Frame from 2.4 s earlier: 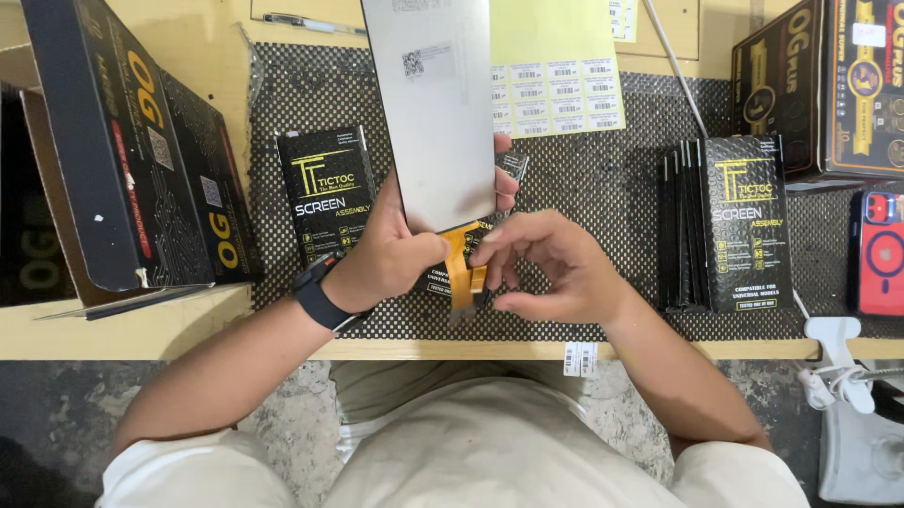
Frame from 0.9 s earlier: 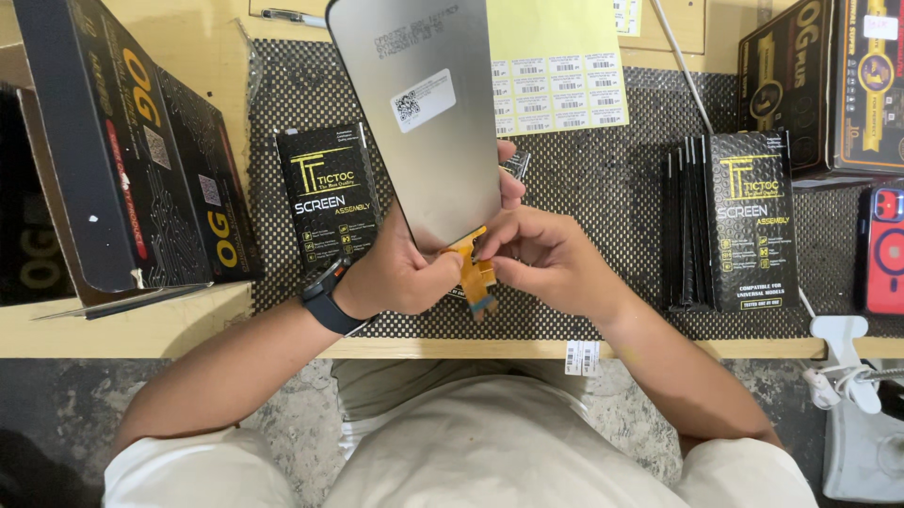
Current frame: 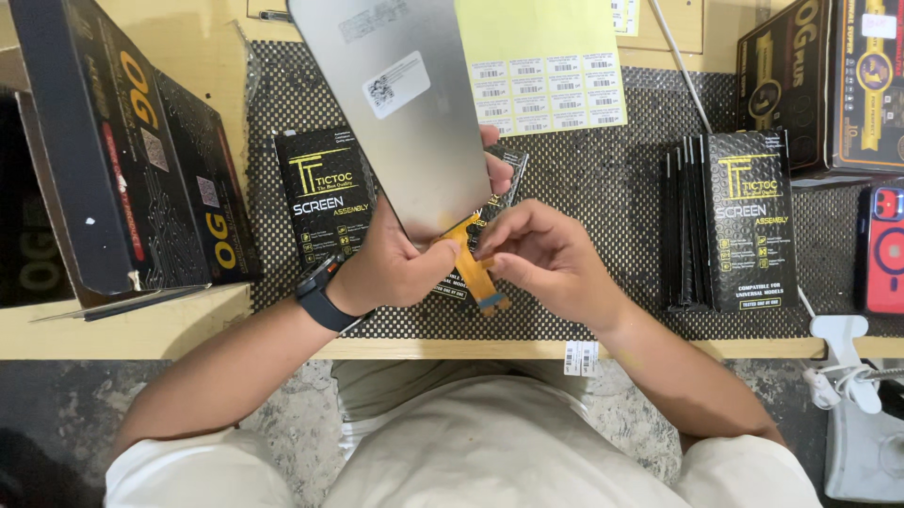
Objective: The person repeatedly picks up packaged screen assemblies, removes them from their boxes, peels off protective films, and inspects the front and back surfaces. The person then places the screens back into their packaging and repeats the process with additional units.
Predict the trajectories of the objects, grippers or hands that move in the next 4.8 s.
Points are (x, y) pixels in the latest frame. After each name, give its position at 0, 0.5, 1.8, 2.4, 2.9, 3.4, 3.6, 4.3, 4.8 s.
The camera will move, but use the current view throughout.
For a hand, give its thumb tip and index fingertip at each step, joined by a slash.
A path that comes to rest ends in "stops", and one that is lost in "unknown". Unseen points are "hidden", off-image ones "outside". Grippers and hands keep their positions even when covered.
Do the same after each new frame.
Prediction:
phone screen assembly with orange flex cable: (400, 102) (421, 110) (414, 107) (416, 109) (438, 111) stops
left hand: (452, 236)/(490, 164) (460, 247)/(493, 168) (457, 245)/(482, 150) (458, 246)/(485, 156) (462, 256)/(497, 154) (468, 254)/(498, 148) (471, 261)/(476, 159) (430, 271)/(498, 155) (431, 272)/(498, 153)
right hand: (496, 269)/(496, 256) (497, 270)/(528, 254) (479, 281)/(478, 264) (489, 281)/(492, 250) (489, 279)/(503, 263) (488, 277)/(503, 264) (491, 276)/(505, 258) (489, 280)/(479, 262) (489, 278)/(478, 262)

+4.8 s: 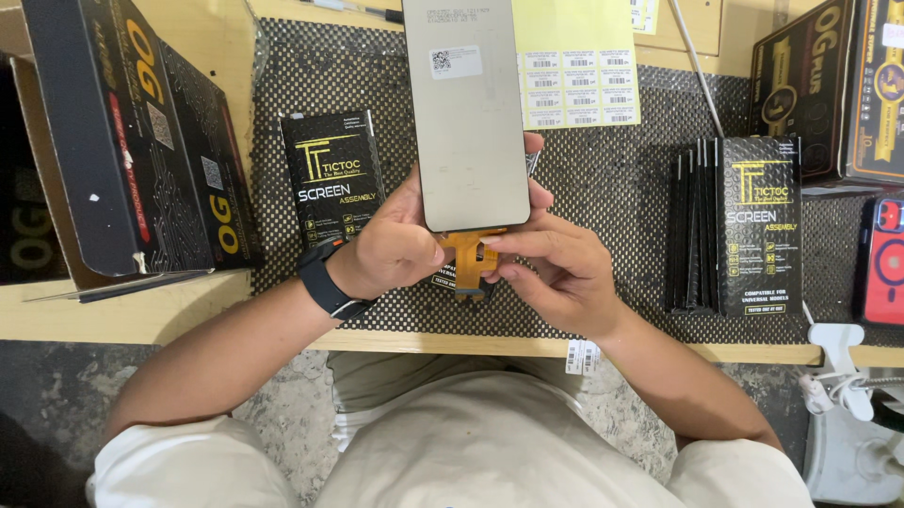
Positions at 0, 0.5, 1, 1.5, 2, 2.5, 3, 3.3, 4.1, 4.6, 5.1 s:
phone screen assembly with orange flex cable: (466, 103) (454, 96) (400, 62) (493, 107) (502, 120) (515, 125) (517, 121) (515, 124) (545, 145) (560, 126) (616, 141)
clear printed protective film: hidden hidden hidden hidden hidden hidden hidden hidden hidden (560, 126) (616, 141)
left hand: (448, 265)/(520, 146) (453, 244)/(508, 132) (435, 186)/(451, 85) (497, 235)/(526, 158) (506, 263)/(542, 209) (516, 245)/(541, 181) (497, 238)/(519, 184) (502, 240)/(530, 202) (511, 262)/(534, 231) (473, 188)/(517, 120) (523, 239)/(512, 122)
right hand: (504, 274)/(494, 256) (497, 280)/(483, 272) (486, 341)/(465, 308) (514, 315)/(516, 276) (509, 303)/(516, 274) (507, 297)/(513, 268) (530, 253)/(587, 184) (524, 236)/(560, 187) (526, 230)/(565, 218) (517, 248)/(548, 149) (617, 188)/(627, 151)

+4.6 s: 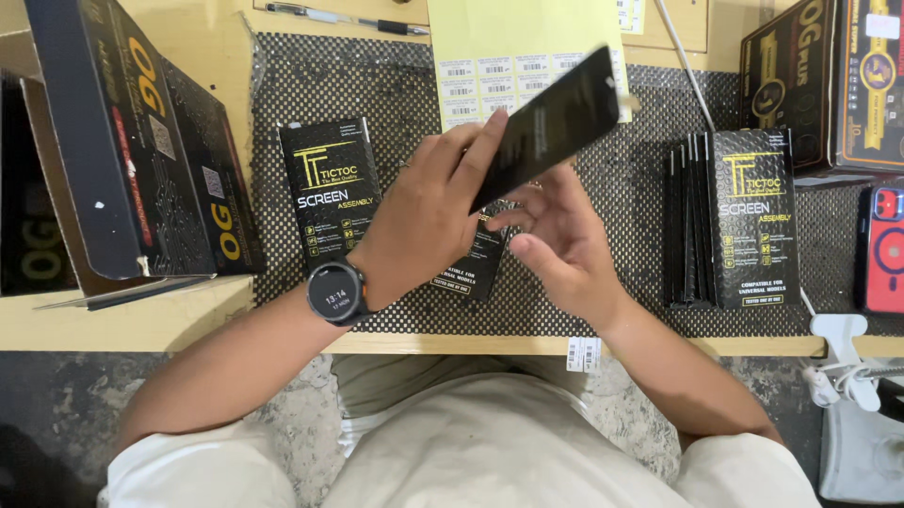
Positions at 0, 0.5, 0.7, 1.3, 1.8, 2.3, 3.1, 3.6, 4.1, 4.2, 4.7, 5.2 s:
phone screen assembly with orange flex cable: (548, 127) (604, 140) (610, 138) (615, 149) (552, 66) (582, 111) (602, 75) (622, 92) (580, 90) (573, 92) (628, 56) outside
clear printed protective film: (548, 127) (604, 140) (610, 138) (615, 149) (516, 173) (591, 210) (606, 144) (627, 161) (574, 184) (569, 182) (624, 155) outside
left hand: (467, 190)/(506, 123) (516, 238)/(501, 125) (507, 222)/(522, 206) (520, 245)/(534, 223) (485, 190)/(486, 167) (466, 216)/(473, 179) (476, 129)/(490, 90) (488, 176)/(502, 126) (451, 156)/(451, 112) (443, 154)/(446, 111) (457, 130)/(463, 81) unknown
right hand: (511, 248)/(538, 150) (608, 186)/(616, 149) (624, 186)/(635, 150) (753, 143)/(759, 150) (534, 266)/(530, 273) (726, 226)/(728, 229) (707, 192)/(705, 188) (722, 203)/(725, 200) (694, 205)/(690, 203) (685, 205)/(681, 203) (750, 197)/(752, 184) outside

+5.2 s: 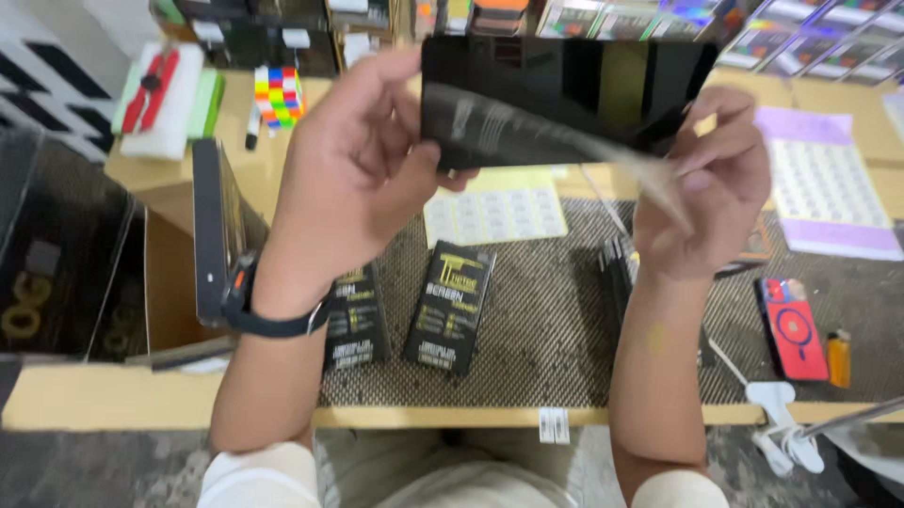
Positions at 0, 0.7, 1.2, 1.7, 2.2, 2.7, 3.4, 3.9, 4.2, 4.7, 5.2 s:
phone screen assembly with orange flex cable: (565, 99) (515, 105) (511, 107) (540, 91) (530, 64) (552, 85) (541, 143) (545, 153) (545, 156) (539, 170) (553, 179)
clear printed protective film: (558, 141) (525, 213) (507, 240) (537, 198) (516, 131) (548, 206) (535, 253) (550, 241) (553, 178) (539, 170) (552, 179)
left hand: (440, 149)/(458, 72) (374, 188)/(359, 109) (388, 190)/(355, 110) (410, 155)/(409, 77) (400, 123)/(398, 33) (405, 151)/(407, 59) (443, 207)/(420, 116) (403, 200)/(414, 126) (405, 203)/(424, 132) (419, 151)/(429, 134) (427, 153)/(440, 132)
right hand: (693, 184)/(686, 181) (669, 218)/(650, 215) (678, 255)/(667, 246) (670, 227)/(655, 220) (640, 192)/(642, 185) (688, 223)/(683, 216) (693, 267)/(679, 252) (698, 270)/(695, 253) (710, 224)/(710, 226) (708, 216)/(703, 186) (706, 239)/(703, 216)

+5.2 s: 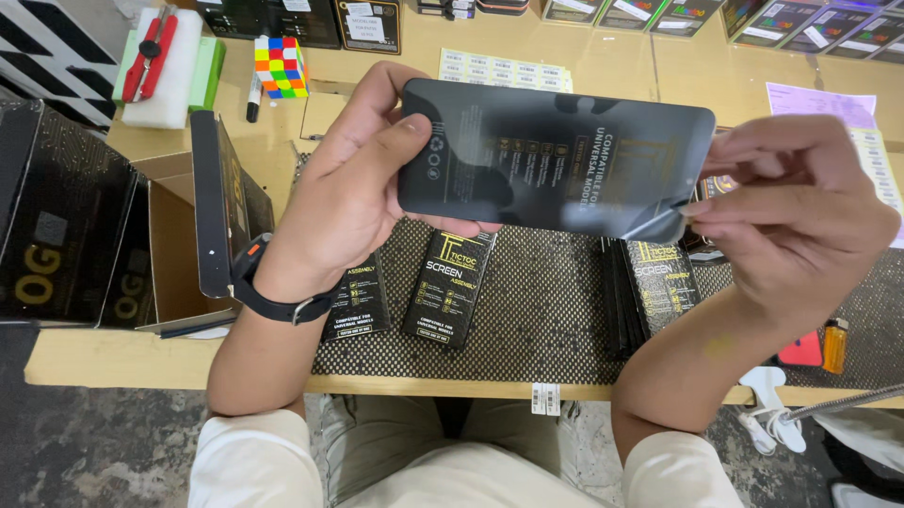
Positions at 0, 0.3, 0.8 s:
phone screen assembly with orange flex cable: (554, 159) (565, 159) (559, 182)
clear printed protective film: (554, 159) (565, 159) (570, 148)
left hand: (427, 130)/(441, 109) (441, 120)/(447, 133) (450, 128)/(455, 152)
right hand: (706, 225)/(705, 201) (718, 180)/(718, 175) (754, 128)/(755, 132)

